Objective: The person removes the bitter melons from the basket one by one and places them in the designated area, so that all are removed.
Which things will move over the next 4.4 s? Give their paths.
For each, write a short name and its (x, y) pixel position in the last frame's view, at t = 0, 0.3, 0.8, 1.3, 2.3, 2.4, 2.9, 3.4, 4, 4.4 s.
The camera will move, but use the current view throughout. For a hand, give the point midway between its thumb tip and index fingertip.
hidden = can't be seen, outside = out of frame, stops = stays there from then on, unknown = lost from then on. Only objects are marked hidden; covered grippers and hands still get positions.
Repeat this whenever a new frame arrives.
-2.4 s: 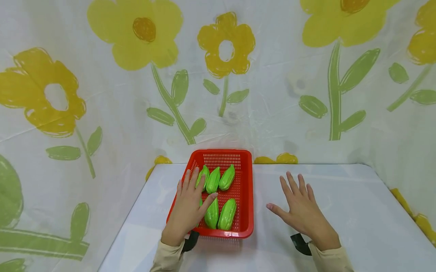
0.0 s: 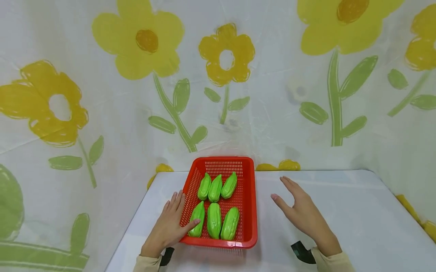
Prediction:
right hand: (275, 187) (265, 175) (245, 161) (234, 163) (227, 179) (226, 182) (227, 185) stops

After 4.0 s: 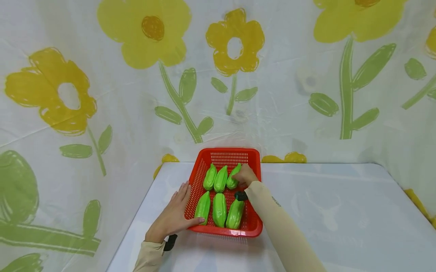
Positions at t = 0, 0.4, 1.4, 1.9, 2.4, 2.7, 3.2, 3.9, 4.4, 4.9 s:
green bitter melon: (234, 177) (233, 177) (233, 172) (234, 168) (234, 167) (237, 166) (243, 167) (252, 167) (259, 167) (267, 169)
right hand: (234, 178) (233, 178) (234, 170) (235, 166) (235, 164) (238, 164) (247, 166) (257, 165) (265, 166) (272, 168)

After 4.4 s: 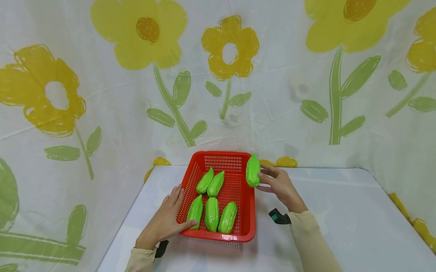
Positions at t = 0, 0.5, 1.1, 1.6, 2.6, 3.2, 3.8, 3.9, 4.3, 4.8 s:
green bitter melon: (253, 171) (260, 173) (266, 177) (268, 182) (267, 188) (267, 190) (265, 191) stops
right hand: (258, 169) (265, 172) (272, 178) (273, 185) (271, 191) stops

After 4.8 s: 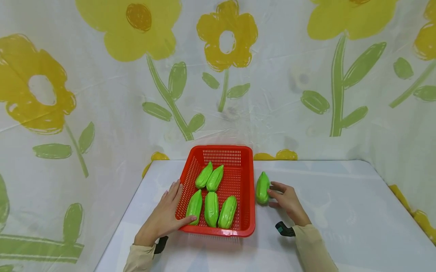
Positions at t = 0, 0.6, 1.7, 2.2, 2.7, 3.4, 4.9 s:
right hand: (269, 188) (271, 185) (259, 166) (230, 163) (216, 169) (210, 183) (208, 202)

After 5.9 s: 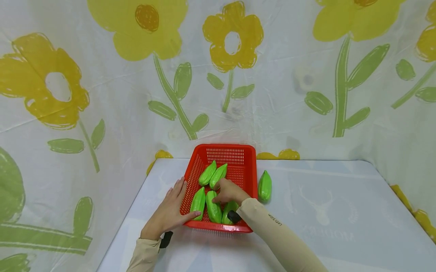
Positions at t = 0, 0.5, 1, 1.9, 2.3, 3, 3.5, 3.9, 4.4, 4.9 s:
green bitter melon: (213, 206) (213, 206) (212, 203) (214, 195) (218, 192) (227, 189) (235, 183) (240, 181) (247, 179) (257, 178)
right hand: (211, 198) (211, 198) (210, 193) (215, 184) (220, 182) (229, 178) (239, 172) (244, 170) (252, 167) (262, 167)

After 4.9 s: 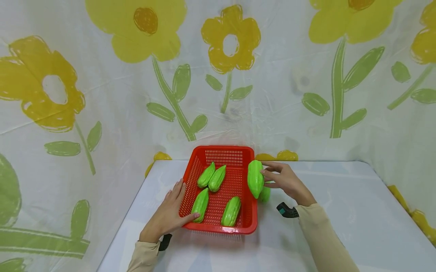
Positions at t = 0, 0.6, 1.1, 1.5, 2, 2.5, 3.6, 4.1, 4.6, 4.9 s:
green bitter melon: (255, 178) (268, 178) (274, 179) (278, 182) (279, 186) (280, 188) (279, 190) stops
right hand: (260, 167) (273, 168) (280, 170) (284, 174) (285, 177) stops

